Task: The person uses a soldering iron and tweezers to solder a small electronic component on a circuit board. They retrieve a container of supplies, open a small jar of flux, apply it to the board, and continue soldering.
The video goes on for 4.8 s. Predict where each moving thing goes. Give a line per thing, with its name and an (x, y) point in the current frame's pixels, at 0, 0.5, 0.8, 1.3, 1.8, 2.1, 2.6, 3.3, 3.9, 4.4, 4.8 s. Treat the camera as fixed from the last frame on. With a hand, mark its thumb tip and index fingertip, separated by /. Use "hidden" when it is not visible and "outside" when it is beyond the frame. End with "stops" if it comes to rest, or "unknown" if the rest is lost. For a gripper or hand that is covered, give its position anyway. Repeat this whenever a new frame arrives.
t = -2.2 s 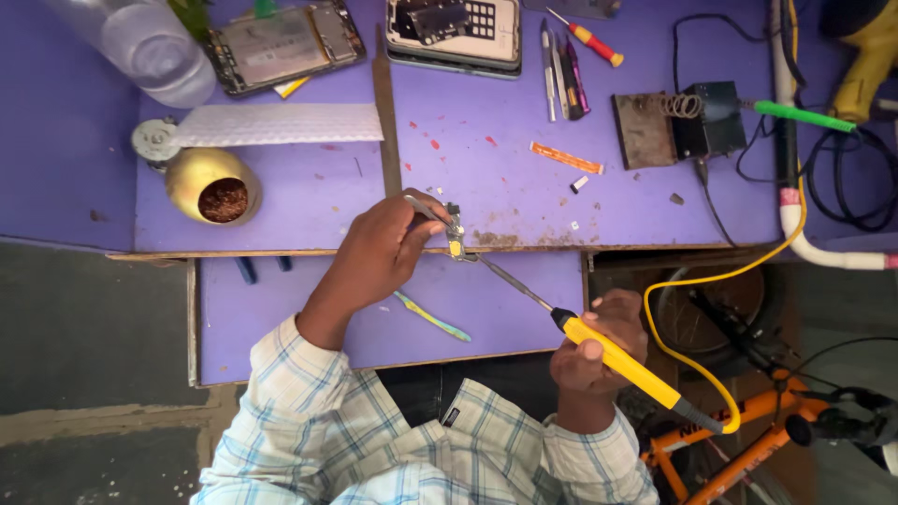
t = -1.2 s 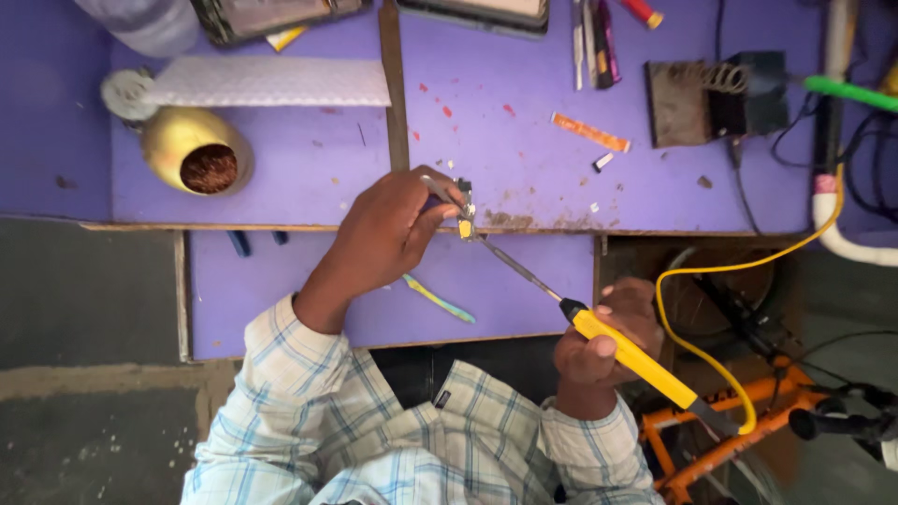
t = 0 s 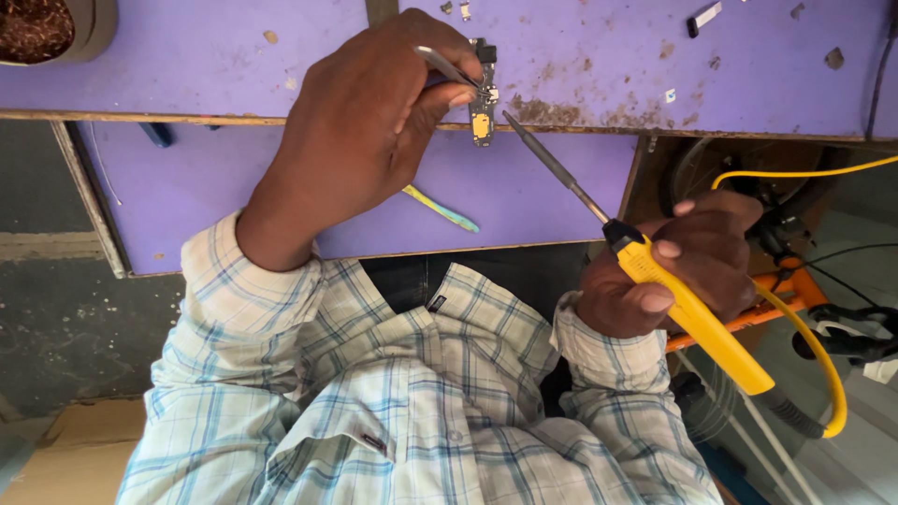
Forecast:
yellow soldering iron: (657, 281) (652, 271) (649, 264) (656, 255) (658, 243) (671, 229) (683, 213) (695, 230) (699, 202) (724, 255) (725, 253)
metal tweezers: (449, 69) (456, 71) (454, 72) (456, 74) (452, 79) (453, 80) (457, 93) (458, 93) (454, 93) (450, 86) (448, 82)
right hand: (657, 295)/(673, 258) (653, 285)/(659, 245) (649, 283)/(652, 237) (651, 268)/(672, 225) (649, 249)/(673, 209) (660, 246)/(687, 197) (665, 210)/(711, 185) (692, 236)/(721, 194) (700, 204)/(724, 179) (729, 252)/(745, 225) (733, 255)/(750, 229)

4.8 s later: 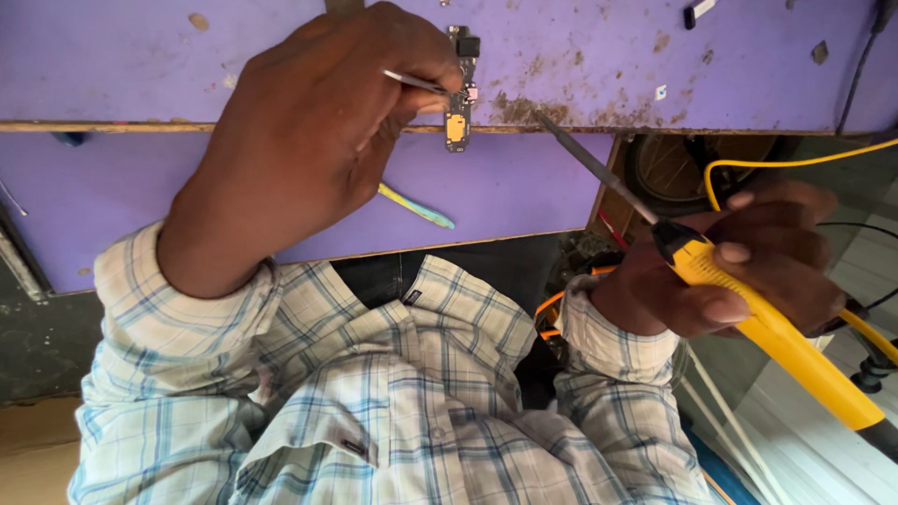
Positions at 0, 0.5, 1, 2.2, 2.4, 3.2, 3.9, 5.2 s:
yellow soldering iron: (721, 285) (707, 285) (662, 311) (631, 300) (608, 316) (635, 312) (629, 306) (628, 303)
small circuit board: (460, 91) (458, 90) (454, 91) (449, 99) stops
left hand: (420, 93)/(423, 87) (413, 93)/(424, 83) (428, 98)/(423, 82) (425, 109)/(421, 91) (427, 110)/(422, 92) (426, 109)/(426, 91) (424, 110)/(425, 93) (432, 107)/(427, 87)
right hand: (732, 294)/(747, 255) (718, 294)/(735, 262) (668, 336)/(671, 286) (626, 309)/(652, 259) (601, 341)/(628, 304) (643, 331)/(654, 278) (633, 337)/(652, 279) (628, 324)/(647, 272)

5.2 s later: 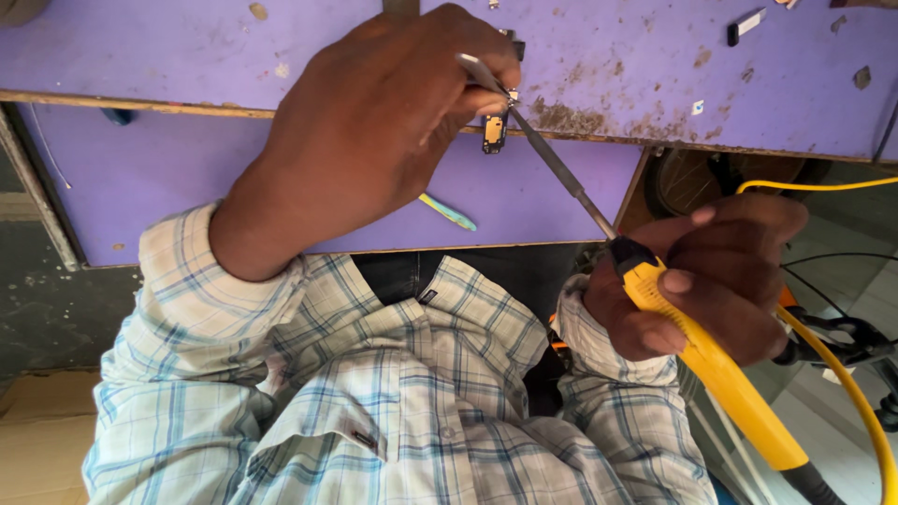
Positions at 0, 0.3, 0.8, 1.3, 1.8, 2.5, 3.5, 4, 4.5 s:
yellow soldering iron: (668, 311) (665, 310) (664, 312) (664, 313) (659, 312) (696, 296) (668, 307) (663, 310) (654, 301)
metal tweezers: (484, 76) (484, 71) (480, 74) (474, 53) (481, 58) (478, 63) (478, 33) (473, 30) (450, 44)
left hand: (487, 105)/(488, 85) (489, 102)/(487, 85) (486, 101)/(480, 83) (490, 95)/(479, 79) (494, 96)/(478, 80) (492, 97)/(477, 83) (501, 90)/(484, 61) (500, 72)/(489, 49) (472, 78)/(482, 5)
right hand: (669, 333)/(689, 282) (667, 340)/(686, 287) (661, 321)/(678, 291) (660, 321)/(677, 286) (662, 346)/(676, 283) (718, 317)/(738, 267) (660, 317)/(675, 269) (651, 307)/(668, 266) (637, 287)/(661, 267)

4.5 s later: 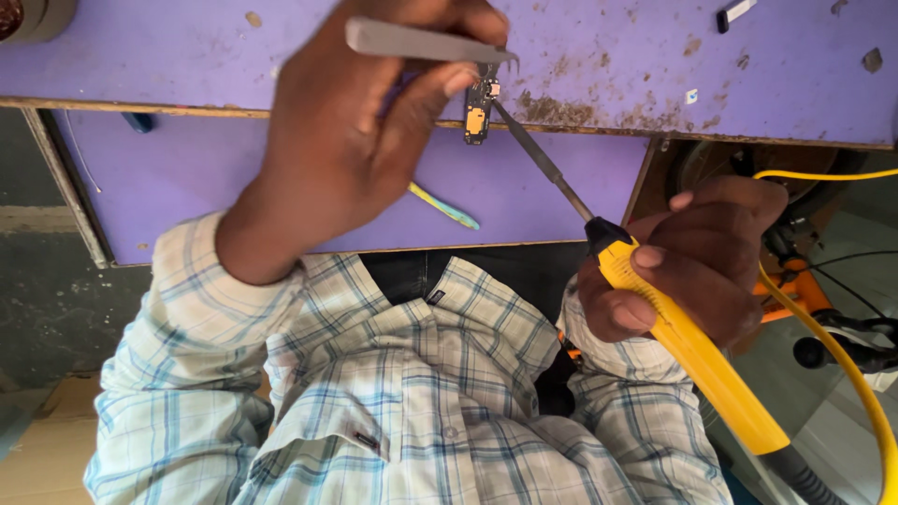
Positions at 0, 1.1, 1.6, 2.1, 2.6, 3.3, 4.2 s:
metal tweezers: (432, 46) (452, 31) (459, 37) (465, 37) (468, 40) (466, 40) (459, 39)
left hand: (456, 77)/(460, 7) (468, 71)/(469, 41) stops
right hand: (628, 278)/(651, 257) (635, 297)/(656, 267) (637, 327)/(660, 268) (637, 312)/(655, 263) (633, 322)/(654, 270) (635, 313)/(659, 270) (644, 324)/(672, 277)

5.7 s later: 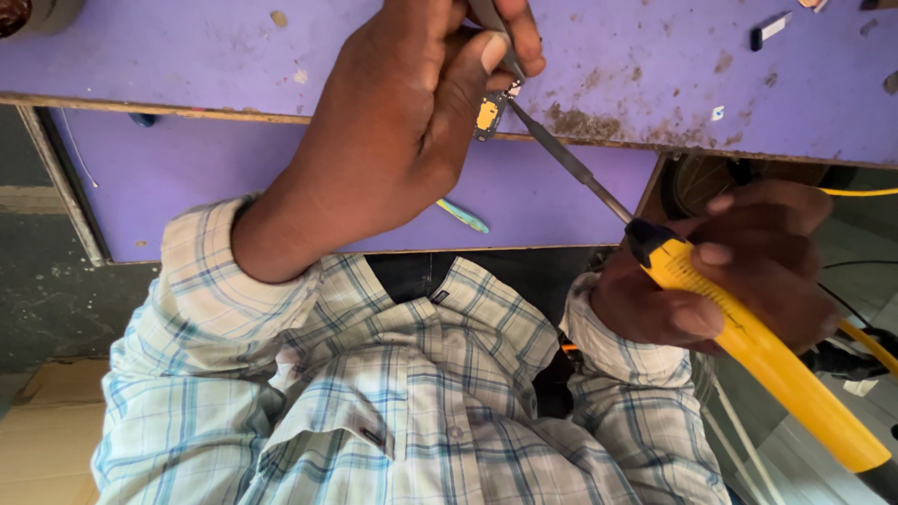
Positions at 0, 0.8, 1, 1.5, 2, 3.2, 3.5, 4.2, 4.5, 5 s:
yellow soldering iron: (699, 292) (688, 300) (698, 297) (704, 296) (704, 295) (679, 319) (668, 310) (675, 311) (682, 318) (683, 317)
metal tweezers: (494, 25) (485, 10) (487, 8) (485, 5) outside outside stops
left hand: (484, 45)/(500, 32) (489, 50)/(476, 48) (487, 52)/(473, 44) (474, 48)/(479, 39) (483, 40)/(482, 40) (488, 38)/(482, 49) (488, 44)/(483, 43) (481, 47)/(480, 43) (481, 47)/(482, 43) (483, 42)/(490, 39)
right hand: (710, 309)/(744, 261) (693, 317)/(719, 271) (725, 303)/(716, 258) (726, 297)/(721, 261) (749, 309)/(720, 248) (680, 348)/(693, 297) (677, 336)/(691, 288) (686, 351)/(701, 301) (692, 355)/(704, 302) (690, 360)/(702, 306)

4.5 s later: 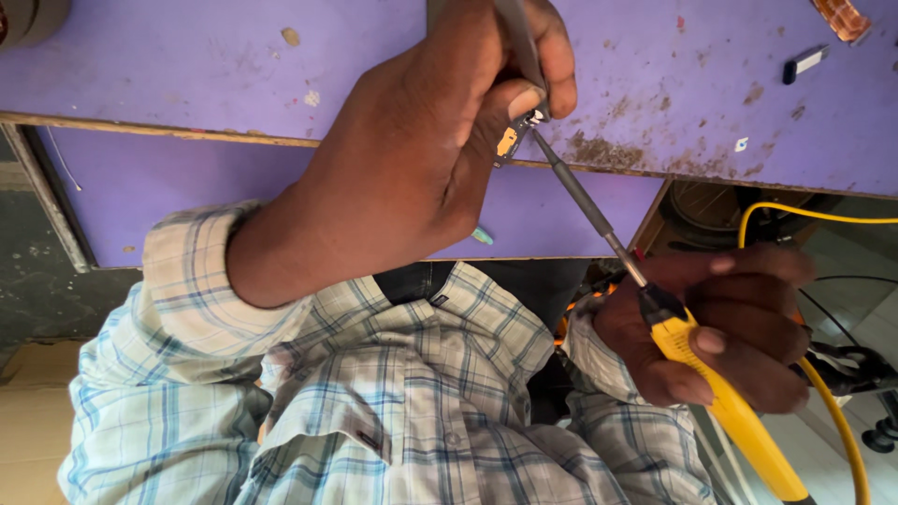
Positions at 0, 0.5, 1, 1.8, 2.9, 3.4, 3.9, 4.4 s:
yellow soldering iron: (692, 361) (693, 360) (694, 359) (712, 372) outside outside stops
metal tweezers: (522, 39) (525, 39) (523, 40) (521, 33) (479, 46) (312, 167) (217, 80) hidden
small circuit board: (526, 116) (526, 117) (526, 118) (528, 115) (519, 109) (516, 141) stops
left hand: (507, 84)/(513, 86) (508, 79)/(521, 83) (501, 84)/(515, 77) (503, 87)/(520, 81) (499, 93)/(520, 38) (348, 175)/(325, 184) (380, 206)/(284, 138) (90, 250)/(53, 253)
right hand: (703, 403)/(714, 345) (702, 408)/(713, 349) (695, 399)/(704, 339) (725, 401)/(735, 349) outside (701, 285)/(801, 251) (544, 340)/(590, 307) (508, 344)/(542, 319)

